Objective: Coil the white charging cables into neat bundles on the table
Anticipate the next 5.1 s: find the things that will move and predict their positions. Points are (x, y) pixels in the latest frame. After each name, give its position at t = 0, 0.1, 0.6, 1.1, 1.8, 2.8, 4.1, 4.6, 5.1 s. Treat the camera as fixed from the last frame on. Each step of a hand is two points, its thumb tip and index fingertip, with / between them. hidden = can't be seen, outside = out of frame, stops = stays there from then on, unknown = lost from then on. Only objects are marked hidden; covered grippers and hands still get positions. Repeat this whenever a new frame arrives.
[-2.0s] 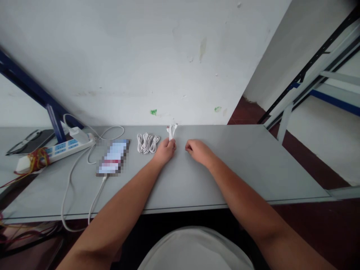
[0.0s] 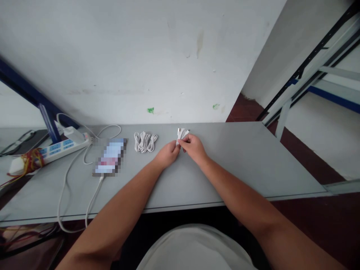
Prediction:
white charging cable: (181, 137) (181, 137) (181, 137) (181, 137) (182, 138) (182, 137) (175, 144) (176, 144) (177, 147)
right hand: (178, 140)/(183, 144) (178, 140)/(183, 144) (178, 140)/(179, 139) (178, 141)/(176, 141) (173, 142)/(176, 143) (178, 140)/(179, 143) (179, 146)/(177, 150) (181, 145)/(182, 148) (181, 147)/(183, 150)

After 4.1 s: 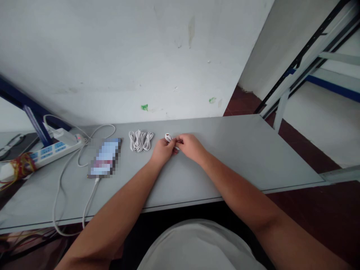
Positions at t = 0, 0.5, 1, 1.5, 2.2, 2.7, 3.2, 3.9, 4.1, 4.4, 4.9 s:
white charging cable: (172, 141) (173, 141) (173, 144) (173, 143) (172, 135) (176, 137) (174, 137) (174, 137) (172, 135) (176, 137) (198, 132)
left hand: (176, 139)/(177, 146) (176, 140)/(177, 147) (176, 139)/(175, 148) (176, 138)/(176, 148) (175, 136)/(173, 141) (176, 141)/(174, 141) (178, 137)/(175, 141) (175, 137)/(176, 140) (175, 137)/(172, 140) (177, 141)/(175, 143) (164, 137)/(164, 136)
right hand: (175, 143)/(174, 147) (177, 142)/(179, 145) (177, 144)/(179, 147) (178, 142)/(178, 147) (179, 136)/(178, 134) (176, 136)/(181, 143) (177, 135)/(179, 142) (178, 136)/(180, 142) (180, 132)/(179, 137) (175, 138)/(177, 140) (198, 128)/(201, 134)

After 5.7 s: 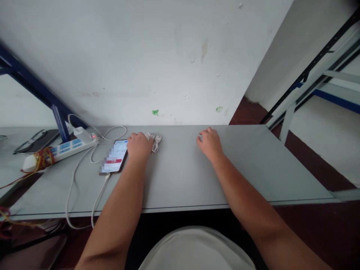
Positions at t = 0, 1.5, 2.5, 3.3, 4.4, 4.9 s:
left hand: (152, 138)/(143, 137) (183, 141)/(184, 140) (184, 142)/(183, 142) (184, 143)/(183, 147) (184, 147)/(187, 144) (184, 147)/(187, 144)
right hand: (200, 137)/(200, 136) (186, 141)/(186, 145) (184, 141)/(186, 146) (186, 142)/(187, 146) (187, 146)/(189, 148) (187, 145)/(192, 148)

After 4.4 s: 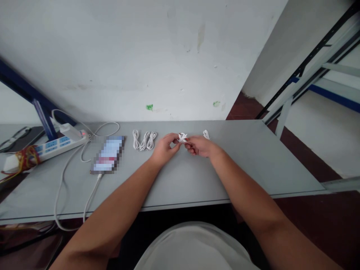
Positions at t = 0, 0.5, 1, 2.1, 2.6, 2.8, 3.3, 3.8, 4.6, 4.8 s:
white charging cable: (182, 139) (182, 138) (181, 138) (183, 142) (185, 146) (183, 146) (172, 135) (178, 136) stops
left hand: (180, 144)/(183, 140) (181, 143)/(183, 140) (181, 144)/(184, 142) (185, 148)/(187, 145) (186, 152)/(190, 146) (185, 152)/(188, 145) (175, 140)/(175, 136) (178, 142)/(180, 135) (174, 137)/(174, 138) (173, 137)/(172, 138)
right hand: (183, 143)/(185, 144) (183, 141)/(188, 144) (181, 141)/(188, 145) (186, 145)/(191, 146) (187, 146)/(190, 148) (188, 142)/(192, 145) (196, 151)/(197, 151) (180, 138)/(180, 138) (181, 138)/(182, 139) (184, 136)/(184, 138)

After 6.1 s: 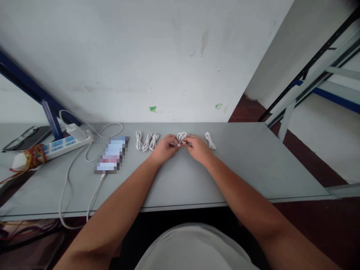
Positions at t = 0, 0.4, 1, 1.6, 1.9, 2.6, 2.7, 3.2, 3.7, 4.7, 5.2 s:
right hand: (184, 144)/(180, 144) (185, 142)/(183, 143) (187, 140)/(184, 141) (188, 145)/(182, 146) (188, 148)/(181, 149) (187, 144)/(183, 145) (187, 143)/(185, 143) (187, 142)/(188, 145) (186, 143)/(185, 146) stops

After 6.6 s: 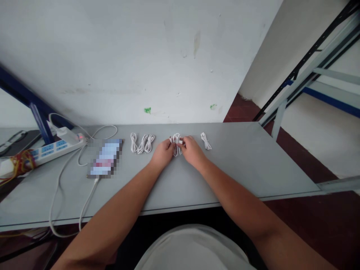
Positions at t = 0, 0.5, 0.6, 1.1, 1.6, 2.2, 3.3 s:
left hand: (175, 143)/(177, 147) (176, 141)/(177, 149) (176, 141)/(177, 148) (176, 140)/(180, 140) (175, 141)/(177, 147) (175, 140)/(177, 154) (181, 146)/(181, 151)
right hand: (179, 144)/(180, 142) (178, 143)/(178, 140) (179, 143)/(178, 141) (177, 141)/(177, 141) (175, 142)/(180, 143) (175, 142)/(176, 144) (191, 129)/(183, 137)

